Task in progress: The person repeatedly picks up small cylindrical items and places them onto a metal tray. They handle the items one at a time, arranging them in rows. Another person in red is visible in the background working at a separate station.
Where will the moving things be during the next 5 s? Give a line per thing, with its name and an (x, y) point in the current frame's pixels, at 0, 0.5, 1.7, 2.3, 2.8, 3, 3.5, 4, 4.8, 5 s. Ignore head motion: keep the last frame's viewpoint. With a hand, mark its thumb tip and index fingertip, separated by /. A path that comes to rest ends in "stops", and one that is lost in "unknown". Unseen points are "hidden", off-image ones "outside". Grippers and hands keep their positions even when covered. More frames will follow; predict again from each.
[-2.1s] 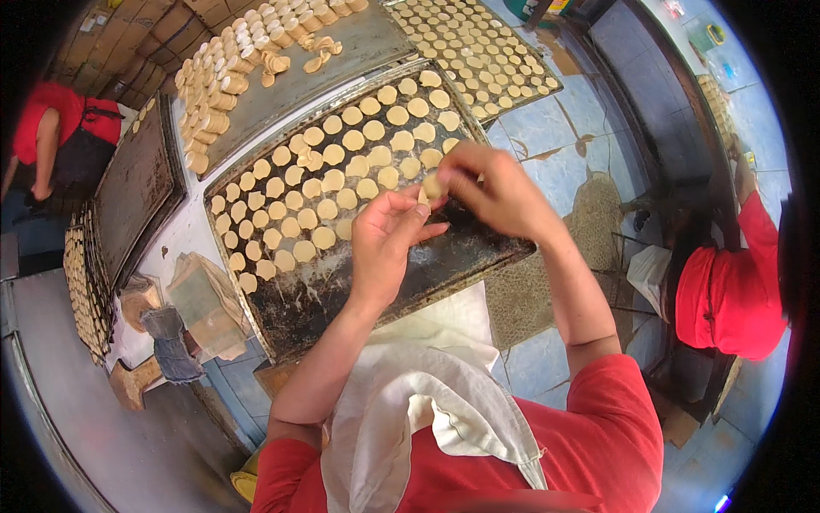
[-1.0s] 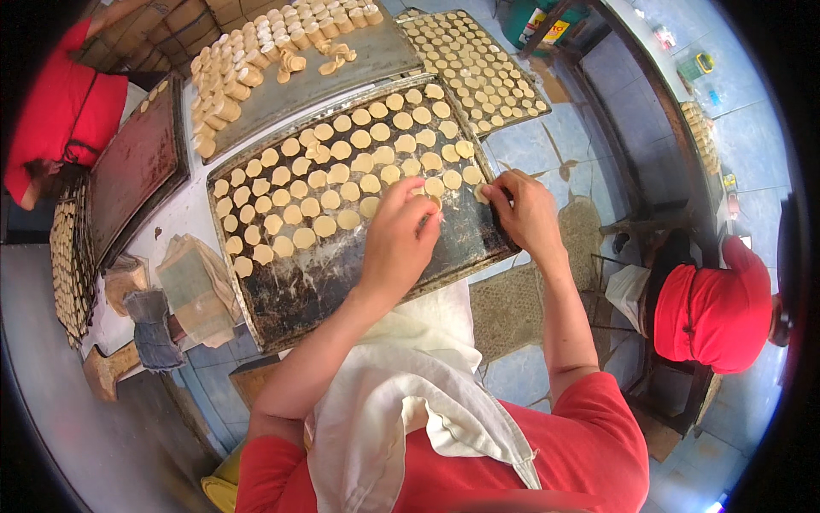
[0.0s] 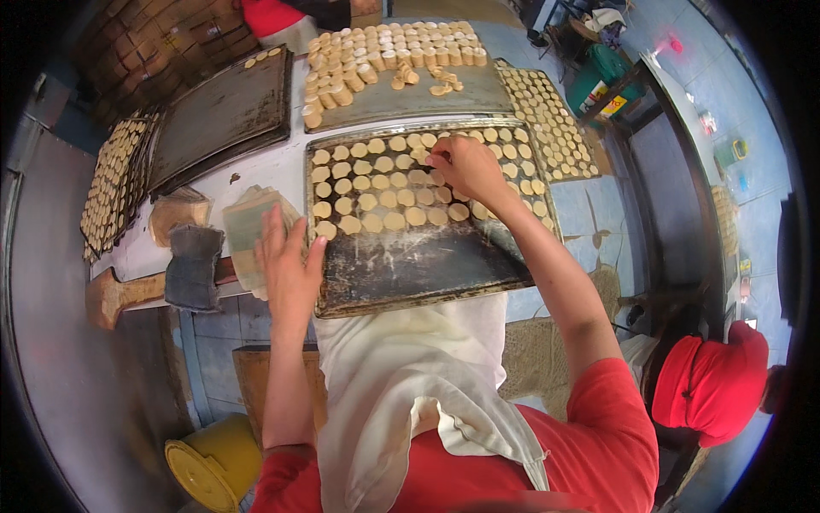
stack of dough discs: hidden (314, 119) (329, 288) (339, 283) (354, 279) (366, 279) (384, 271) (407, 270) (434, 265) (445, 263)
torn dough piece: (425, 158) (416, 97) (385, 92) stops
round dough disc: hidden hidden hidden hidden (366, 260) (376, 246) stops
round dough disc: hidden hidden hidden hidden hidden hidden hidden (439, 233) (473, 225) (473, 225)
round dough disc: hidden hidden hidden hidden hidden hidden hidden hidden (468, 237) (490, 225)
left hand: (325, 241)/(307, 222) (315, 268)/(287, 240) (327, 295)/(324, 270) (339, 287)/(336, 263) (357, 284)/(355, 260) (369, 283)/(370, 260) (390, 277)/(389, 253) (415, 275)/(417, 252) (444, 268)/(447, 246) (454, 268)/(457, 247)
right hand: (430, 163)/(439, 160) (425, 109)/(428, 101) (334, 289)/(336, 287) (350, 262)/(361, 254) (377, 255)/(384, 251) (380, 272)/(385, 267) (402, 266)/(405, 259) (442, 250)/(445, 246) (470, 248)/(475, 241) (469, 260)/(474, 255)

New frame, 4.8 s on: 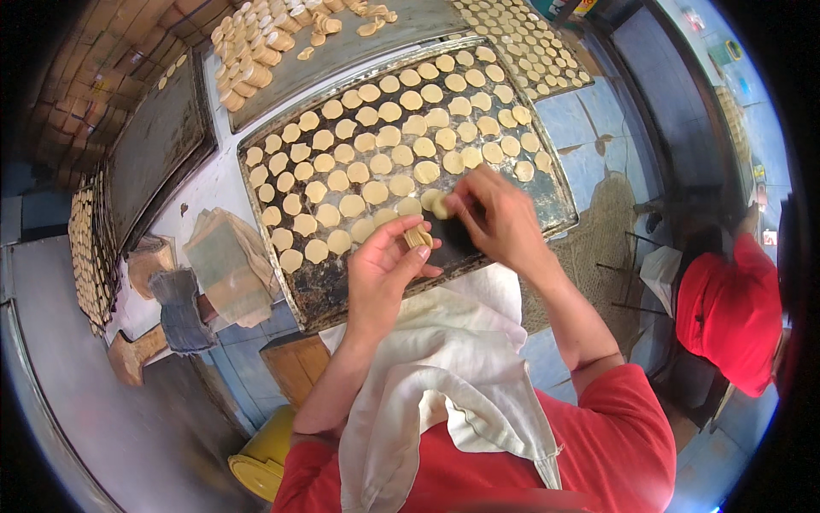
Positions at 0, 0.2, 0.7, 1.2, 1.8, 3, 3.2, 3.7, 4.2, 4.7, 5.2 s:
stack of dough discs: (416, 237) (429, 231) (483, 238) (451, 229) (326, 297) (318, 307) (325, 301) (352, 290) hidden hidden hidden
round dough disc: (443, 206) (467, 186) (467, 186) hidden hidden hidden hidden hidden hidden hidden hidden
left hand: (424, 247)/(423, 216) (437, 244)/(436, 214) (487, 251)/(494, 218) (456, 243)/(457, 208) (330, 308)/(328, 305) (321, 320)/(320, 320) (330, 312)/(331, 311) (354, 305)/(361, 300) (382, 300)/(393, 294) (407, 308)/(419, 293) (268, 149)/(254, 135)
right hand: (452, 211)/(457, 200) (453, 228)/(459, 219) (503, 181)/(515, 185) (470, 226)/(475, 221) (340, 305)/(342, 295) (334, 292)/(334, 284) (349, 272)/(352, 269) (374, 281)/(377, 276) (409, 239)/(416, 238) (425, 237)/(443, 232) (433, 238)/(448, 228)

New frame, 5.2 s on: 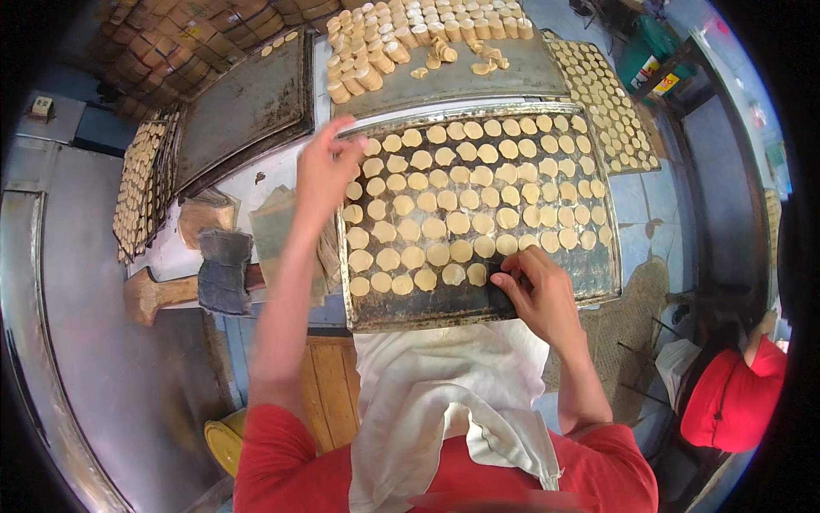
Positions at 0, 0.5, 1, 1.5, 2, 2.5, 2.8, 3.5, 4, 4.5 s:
stack of dough discs: (340, 94) (338, 97) (457, 308) (476, 298) (502, 296) (527, 295) (548, 293) (557, 298) (424, 325) (355, 336)
round dough disc: hidden hidden hidden hidden hidden hidden hidden hidden (489, 281) (364, 310)
left hand: (365, 150)/(352, 132) (349, 106)/(331, 86) (466, 318)/(467, 290) (481, 309)/(484, 281) (506, 306)/(509, 279) (528, 305)/(532, 280) (546, 302)/(551, 278) (550, 309)/(560, 279) (429, 333)/(434, 297) (367, 342)/(365, 317)
right hand: (496, 278)/(510, 272) (514, 287)/(524, 279) (480, 314)/(482, 313) (505, 295)/(509, 290) (526, 288)/(533, 284) (556, 280)/(563, 279) (579, 273)/(582, 276) (565, 300)/(571, 295) (489, 290)/(498, 286) (371, 340)/(383, 331)

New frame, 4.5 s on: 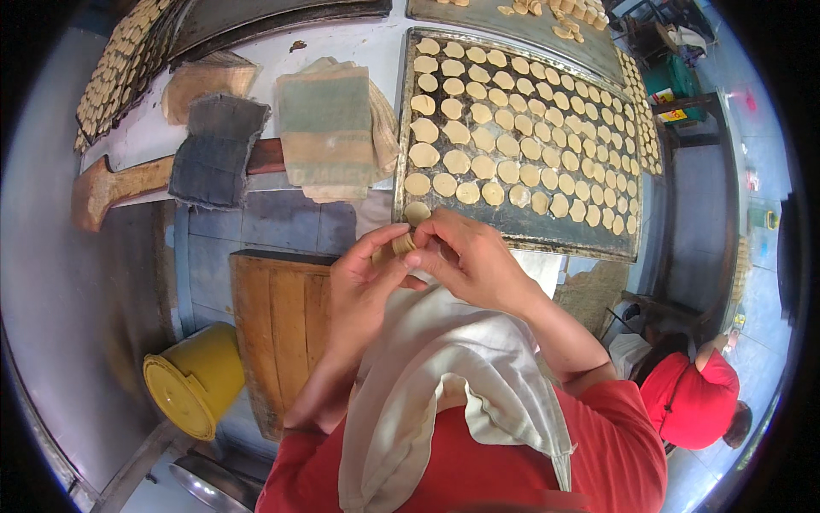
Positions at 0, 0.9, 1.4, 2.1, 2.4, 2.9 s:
stack of dough discs: (404, 244) (453, 246) (482, 249) (492, 248) (511, 256) (535, 266)
round dough disc: hidden hidden hidden hidden (521, 251) (558, 235)
left hand: (406, 256)/(404, 226) (455, 257)/(454, 237) (483, 262)/(480, 259) (490, 254)/(491, 252) (510, 261)/(512, 262) (534, 270)/(535, 272)
right hand: (419, 252)/(430, 245) (480, 238)/(485, 234) (505, 249)/(511, 246) (535, 235)/(542, 233) (540, 247)/(539, 245) (566, 241)/(569, 240)

